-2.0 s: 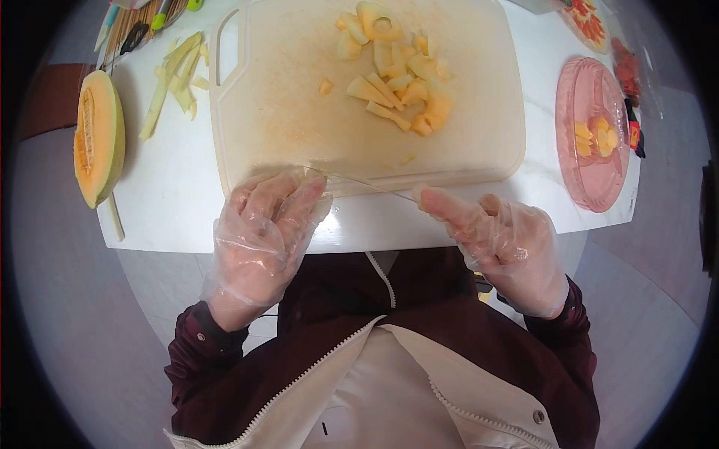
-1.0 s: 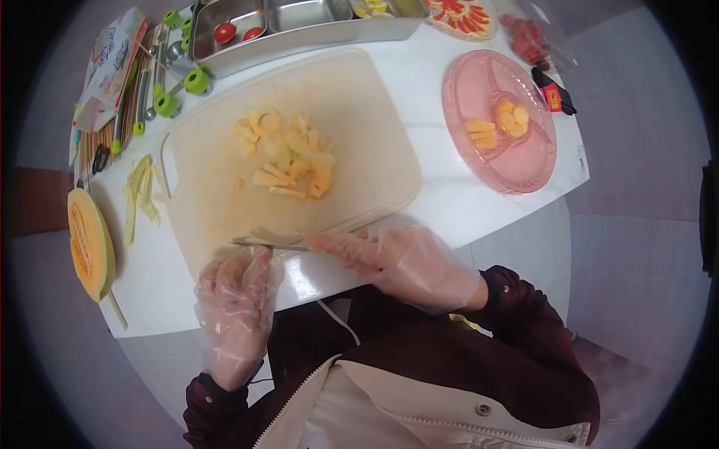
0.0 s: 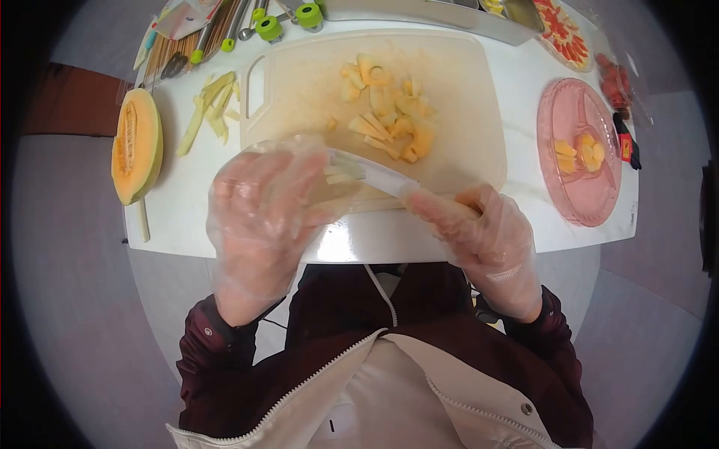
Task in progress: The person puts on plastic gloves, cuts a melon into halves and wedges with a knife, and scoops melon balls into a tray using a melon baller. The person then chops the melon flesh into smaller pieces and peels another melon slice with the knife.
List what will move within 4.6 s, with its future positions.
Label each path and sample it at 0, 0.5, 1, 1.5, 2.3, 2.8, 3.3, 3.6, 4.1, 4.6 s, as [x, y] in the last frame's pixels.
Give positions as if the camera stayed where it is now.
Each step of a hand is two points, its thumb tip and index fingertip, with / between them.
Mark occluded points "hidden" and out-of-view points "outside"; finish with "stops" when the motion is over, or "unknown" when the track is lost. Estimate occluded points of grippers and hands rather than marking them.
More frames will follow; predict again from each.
knife with cream handle: [402, 187] [390, 198] [387, 204] [479, 117] [468, 128] stops
bunch of thin pale green melon slivers: [344, 172] [339, 188] [335, 199] [294, 184] hidden hidden [436, 145] [471, 132] hidden hidden
left hand: [312, 201]/[312, 149] [318, 197]/[331, 163] [312, 204]/[327, 175] [299, 198]/[295, 181] [292, 156]/[301, 154] [283, 148]/[291, 134] [388, 137]/[398, 109] [487, 164]/[470, 163] [445, 131]/[410, 138] [323, 125]/[304, 147]
right hand: [456, 233]/[416, 195] [447, 240]/[404, 208] [445, 245]/[404, 208] [489, 183]/[493, 133] [535, 188]/[547, 142] [587, 124]/[585, 63] [448, 157]/[474, 121] [507, 166]/[536, 156] [637, 55]/[632, 57] [578, 46]/[582, 44]

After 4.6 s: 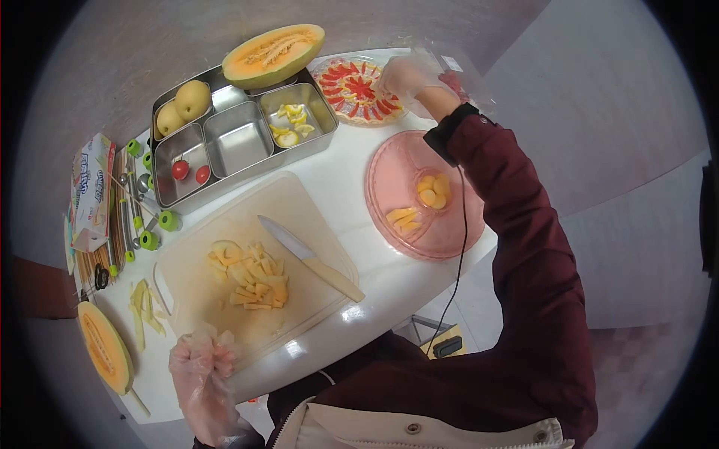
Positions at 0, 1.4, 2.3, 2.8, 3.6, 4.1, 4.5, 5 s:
bunch of thin pale green melon slivers: hidden hidden hidden hidden hidden [253, 321] [208, 333] hidden
left hand: [202, 343]/[204, 348] [195, 332]/[196, 348] [195, 332]/[195, 345] [194, 333]/[195, 343] [203, 338]/[204, 323] [223, 336]/[247, 325] [206, 358]/[209, 339] [251, 198]/[240, 192]
right hand: [389, 94]/[393, 88] [372, 94]/[385, 87] [373, 96]/[381, 90] [375, 94]/[386, 86] [357, 79]/[364, 78] [274, 329]/[276, 327] [315, 314]/[301, 306] [336, 294]/[322, 261]

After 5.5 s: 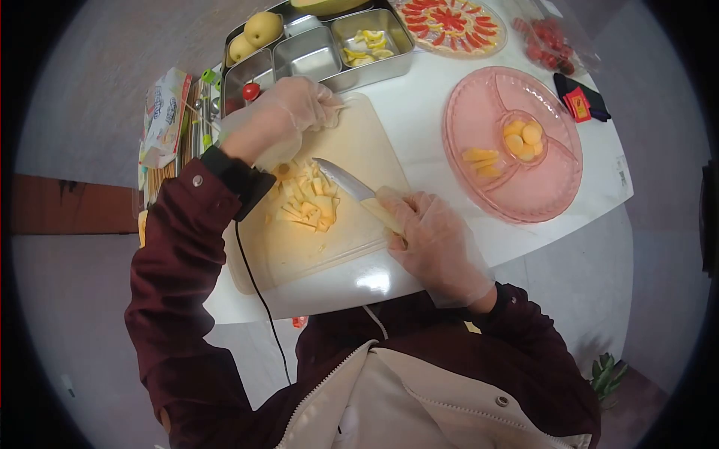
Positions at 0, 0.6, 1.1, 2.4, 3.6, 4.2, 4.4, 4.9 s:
knife with cream handle: [368, 200] [375, 199] [374, 200] [335, 253] [332, 222] [342, 263] [365, 227] [371, 231]
pile of chopped melon pieces: [306, 196] [306, 196] [306, 196] [306, 196] [312, 177] stops
left hand: [326, 115]/[329, 107] [338, 111]/[340, 103] [331, 115]/[338, 110] [253, 278]/[235, 252] [218, 265]/[216, 254] [252, 164]/[252, 146] [272, 163]/[270, 145] [278, 187]/[277, 174]
right hand: [396, 233]/[389, 193] [403, 237]/[397, 194] [402, 239]/[394, 193] [381, 266]/[352, 239] [358, 248]/[343, 217] [383, 275]/[361, 250] [400, 254]/[384, 225] [403, 253]/[391, 227]

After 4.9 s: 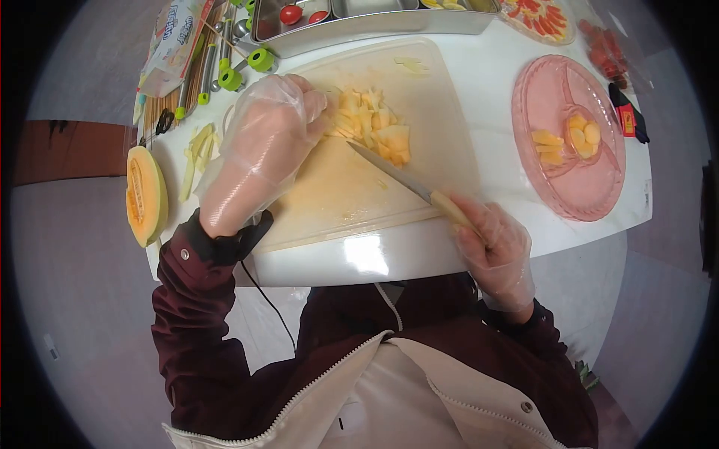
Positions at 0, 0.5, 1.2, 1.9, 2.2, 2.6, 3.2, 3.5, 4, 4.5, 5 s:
knife with cream handle: [429, 195] [430, 195] [442, 190] [380, 218] [365, 216] [363, 217] [362, 218] [354, 224] [357, 230] [350, 229] [360, 228]
narrow orange melon strip: hidden hidden [291, 153] [297, 192] stops
left hand: [320, 123]/[322, 106] [321, 143]/[329, 117] [287, 171]/[276, 144] [291, 230]/[280, 209] [284, 220]/[277, 205] [284, 222]/[276, 207] [281, 223]/[277, 212] [281, 224]/[278, 213] [281, 228]/[275, 218] [284, 229]/[277, 221] [293, 218]/[273, 202]
right hand: [461, 228]/[457, 195] [461, 230]/[457, 195] [468, 224]/[467, 190] [421, 259]/[395, 217] [408, 253]/[379, 219] [408, 251]/[365, 219] [406, 253]/[365, 223] [402, 258]/[354, 229] [405, 263]/[362, 234] [402, 263]/[352, 225] [405, 258]/[373, 222]

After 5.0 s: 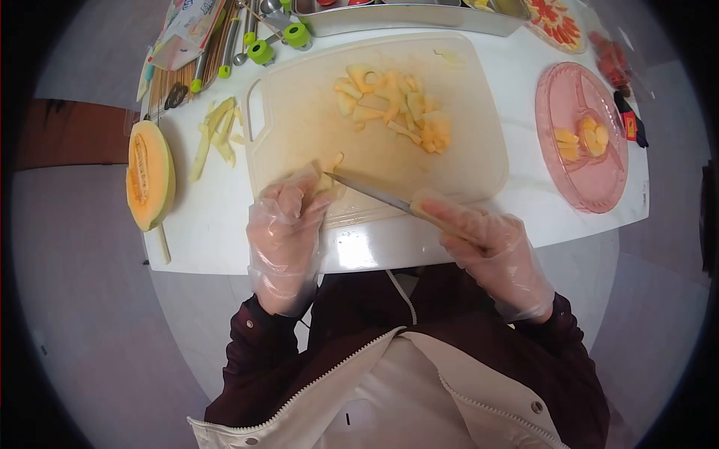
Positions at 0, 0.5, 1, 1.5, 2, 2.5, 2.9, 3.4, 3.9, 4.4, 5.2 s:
knife with cream handle: [409, 208] [434, 187] [501, 153] [515, 151] [523, 150] [520, 151] [519, 152] [503, 170] [421, 213] [436, 192] [417, 195]
narrow orange melon strip: [331, 172] [339, 159] [375, 94] [410, 38] outside outside outside hidden hidden hidden hidden
small yellow-green melon wedge: hidden hidden hidden hidden hidden hidden hidden [321, 176] [332, 180] [346, 188] [338, 187]
left hand: [328, 198]/[310, 179] [355, 180]/[336, 142] [326, 166]/[326, 158] outside [443, 33]/[447, 26] [391, 98]/[427, 73] [397, 112]/[418, 86] [329, 196]/[312, 194] [343, 234]/[319, 183] [332, 204]/[335, 177] [318, 218]/[325, 195]
right hand: [451, 238]/[425, 201] [470, 229]/[455, 183] [517, 205]/[519, 153] [526, 203]/[532, 154] [529, 202]/[540, 155] [525, 201]/[534, 156] [523, 201]/[533, 155] [510, 214]/[515, 170] [466, 250]/[437, 214] [471, 225]/[453, 188] [464, 226]/[450, 217]

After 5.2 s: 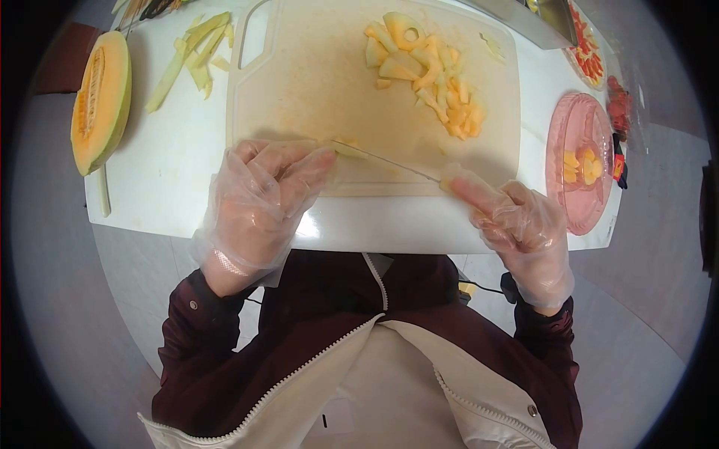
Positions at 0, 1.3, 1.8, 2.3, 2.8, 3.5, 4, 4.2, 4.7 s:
knife with cream handle: [436, 180] [458, 177] [454, 173] [451, 175] [451, 172] [433, 188] [435, 193] [436, 192] [431, 198]
small yellow-green melon wedge: [347, 149] [356, 140] stops
left hand: [310, 183]/[333, 157] [323, 161]/[355, 119] [337, 162]/[351, 120] [352, 162]/[344, 135] [343, 161]/[342, 133] [341, 157]/[340, 140] [344, 157]/[344, 144] [343, 159]/[343, 141] [340, 178]/[341, 146]
right hand: [477, 224]/[473, 214] [498, 220]/[482, 180] [490, 226]/[475, 177] [489, 225]/[473, 176] [486, 228]/[473, 177] [471, 243]/[453, 197] [470, 246]/[454, 202] [469, 244]/[457, 195] [477, 252]/[455, 200]

